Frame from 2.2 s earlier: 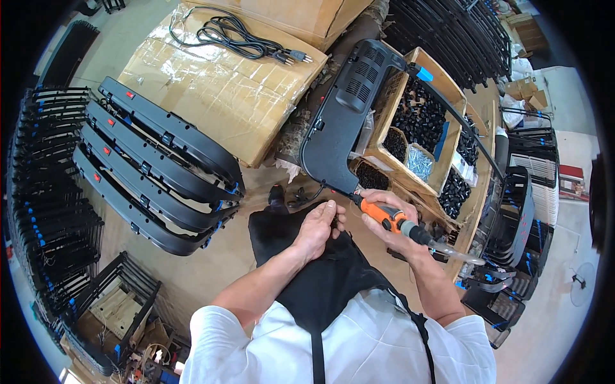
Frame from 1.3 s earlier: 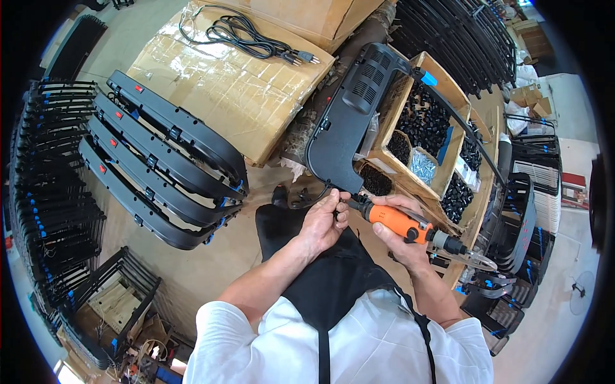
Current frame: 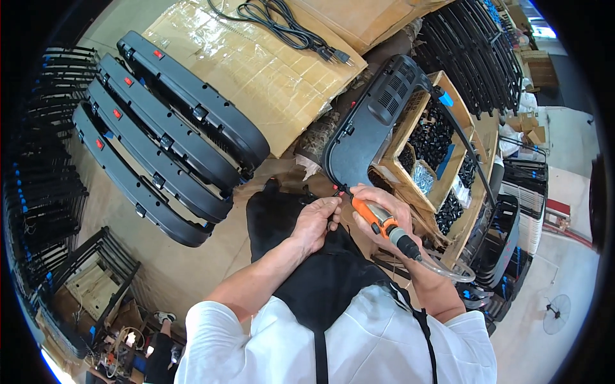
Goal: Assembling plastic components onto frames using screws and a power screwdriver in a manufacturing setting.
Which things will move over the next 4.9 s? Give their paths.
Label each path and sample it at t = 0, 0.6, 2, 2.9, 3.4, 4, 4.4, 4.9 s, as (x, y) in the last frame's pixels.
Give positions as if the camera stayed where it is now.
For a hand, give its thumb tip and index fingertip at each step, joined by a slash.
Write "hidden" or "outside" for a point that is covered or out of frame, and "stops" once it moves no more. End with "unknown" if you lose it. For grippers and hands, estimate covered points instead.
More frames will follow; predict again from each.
orange power screwdriver: (377, 217) (381, 209) (410, 188) (384, 150) (437, 157) (494, 132) (476, 93) (462, 81)
handful of small black screws: hidden hidden (342, 182) (347, 177) (351, 175) (436, 127) (428, 131) (421, 124)
left hand: (335, 199)/(341, 202) (335, 198)/(341, 202) (337, 158)/(348, 163) (345, 164)/(351, 174) (351, 143)/(360, 155) (436, 107)/(443, 114) (431, 113)/(434, 118) (423, 111)/(427, 114)
right hand: (359, 215)/(360, 195) (361, 213)/(362, 194) (383, 192)/(392, 162) (357, 158)/(359, 137) (414, 161)/(422, 132) (482, 128)/(486, 113) (465, 89)/(466, 78) (451, 83)/(451, 75)

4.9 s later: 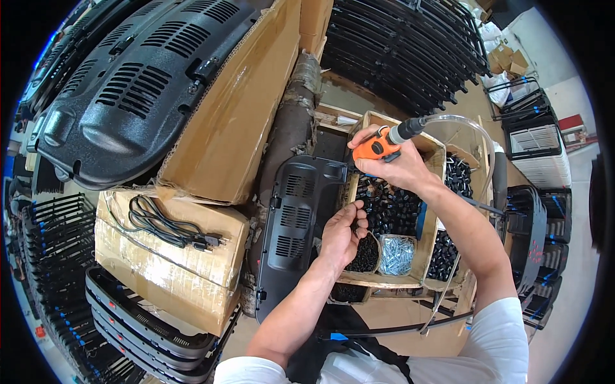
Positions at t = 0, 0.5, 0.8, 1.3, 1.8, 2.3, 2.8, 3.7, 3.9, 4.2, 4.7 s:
orange power screwdriver: (380, 146) (382, 150) (393, 154) (369, 145) (337, 135) (334, 136) (348, 161) (285, 172) (284, 172) (286, 172) (291, 165)
handful of small black screws: (355, 224) (351, 210) (345, 195) (339, 183) (345, 213) (331, 215) (321, 209) (331, 245) (343, 268) (340, 283) (314, 292)
left hand: (352, 204)/(361, 202) (342, 186)/(353, 190) (333, 175)/(344, 176) (321, 167)/(337, 165) (338, 194)/(351, 190) (321, 196)/(334, 194) (304, 187)/(318, 189) (318, 228)/(329, 229) (332, 252)/(343, 252) (332, 267)/(343, 265) (309, 276)/(318, 276)
right hand: (361, 165)/(359, 148) (362, 169)/(358, 150) (369, 169)/(366, 139) (348, 162)/(345, 129) (325, 155)/(321, 135) (323, 158)/(319, 139) (330, 179)/(325, 142) (285, 189)/(281, 167) (282, 188)/(278, 167) (283, 187)/(280, 168) (279, 182)/(280, 161)

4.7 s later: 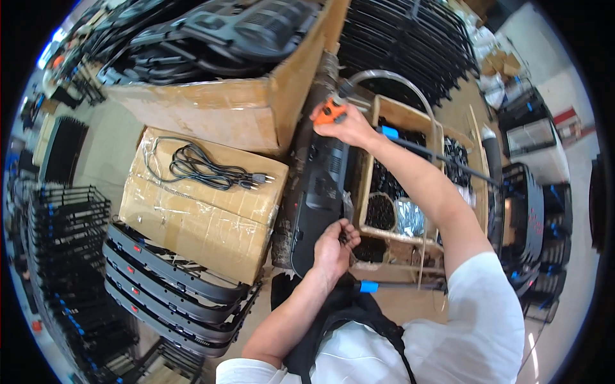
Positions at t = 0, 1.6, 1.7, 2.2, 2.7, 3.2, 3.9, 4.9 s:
orange power screwdriver: (330, 113) (403, 255) stops
black frame with vented plastic cover: (319, 192) (325, 207) (331, 208) (314, 196) (106, 382) (189, 343) (179, 342) (179, 342)
left hand: (339, 222)/(346, 222) (388, 276)/(380, 271) (392, 284)/(384, 282) (363, 282)/(367, 281) outside (149, 321)/(143, 315) (182, 295)/(175, 286) (451, 290)/(448, 287)
right hand: (319, 129)/(318, 116) (428, 260)/(423, 259) (437, 185)/(435, 180) (433, 124)/(438, 135) unknown

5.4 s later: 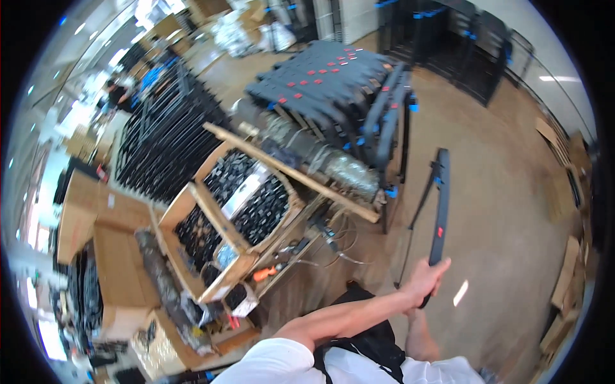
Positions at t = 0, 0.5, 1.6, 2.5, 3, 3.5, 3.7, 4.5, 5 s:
black tubular frame with blue clips: (441, 216) (207, 257) (168, 318) (161, 312) stops
black pneumatic drill: (322, 228) (322, 228) (322, 226) (351, 174) (352, 170) (353, 172) (349, 166) (243, 108) (244, 110)
left hand: (443, 253)/(433, 271) (220, 307)/(224, 309) (187, 342)/(185, 345) (337, 150)/(355, 155) (350, 156)/(358, 158) (353, 156)/(360, 159) (351, 150)/(358, 152) (237, 95)/(244, 98) (237, 99)/(243, 100)
right hand: (428, 263)/(415, 267) (443, 260)/(431, 261) (326, 230)/(329, 224) (356, 192)/(368, 193) (355, 185)/(367, 182) (360, 191)/(366, 194) (355, 187)/(363, 189) (245, 115)/(255, 114) (248, 118)/(259, 116)

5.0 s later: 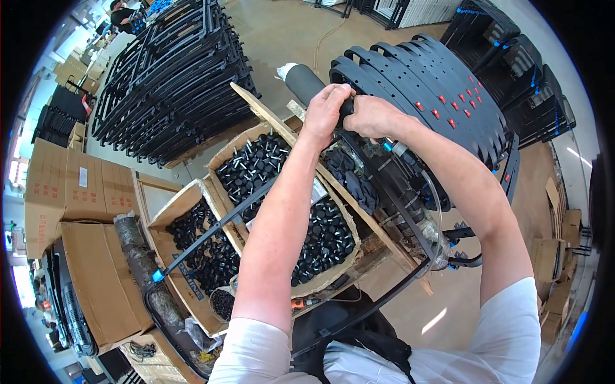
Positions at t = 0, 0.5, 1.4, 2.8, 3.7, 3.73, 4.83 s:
black pneumatic drill: (346, 108) (345, 111) (210, 199) (202, 215) (310, 367) (314, 369) (320, 365)
left hand: (347, 86)/(354, 92) (345, 88)/(353, 96) (196, 180)/(207, 177) (188, 202)/(199, 201) (303, 362)/(312, 354) (308, 366)/(316, 358) (316, 363)/(322, 359)
right hand: (353, 126)/(368, 130) (354, 130)/(357, 131) (222, 214)/(240, 213) (217, 230)/(226, 224) (312, 373)/(333, 365) (318, 376)/(338, 369) (329, 373)/(337, 362)

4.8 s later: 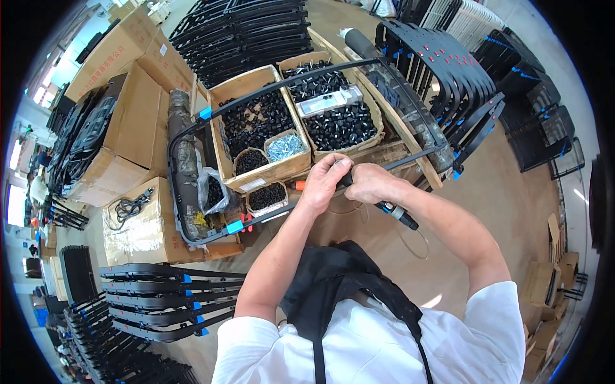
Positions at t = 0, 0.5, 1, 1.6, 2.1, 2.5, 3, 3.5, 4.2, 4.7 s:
black pneumatic drill: (346, 179) (329, 145) (228, 166) (225, 162) (225, 158) (225, 156) (223, 159) (230, 160) (233, 156) (233, 152)
left hand: (346, 162)/(351, 164) (311, 129)/(315, 136) (221, 151)/(227, 163) (218, 149)/(222, 161) (218, 145)/(217, 157) (217, 142)/(215, 154) (219, 145)/(213, 158) (226, 147)/(220, 158) (227, 142)/(221, 155) (229, 139)/(221, 150)
right hand: (353, 194)/(360, 193) (327, 169)/(328, 145) (238, 174)/(229, 153) (232, 169)/(227, 149) (233, 167)/(226, 145) (232, 166)/(226, 147) (231, 168)/(226, 155) (239, 171)/(235, 153) (242, 166)/(238, 148) (242, 163)/(238, 142)

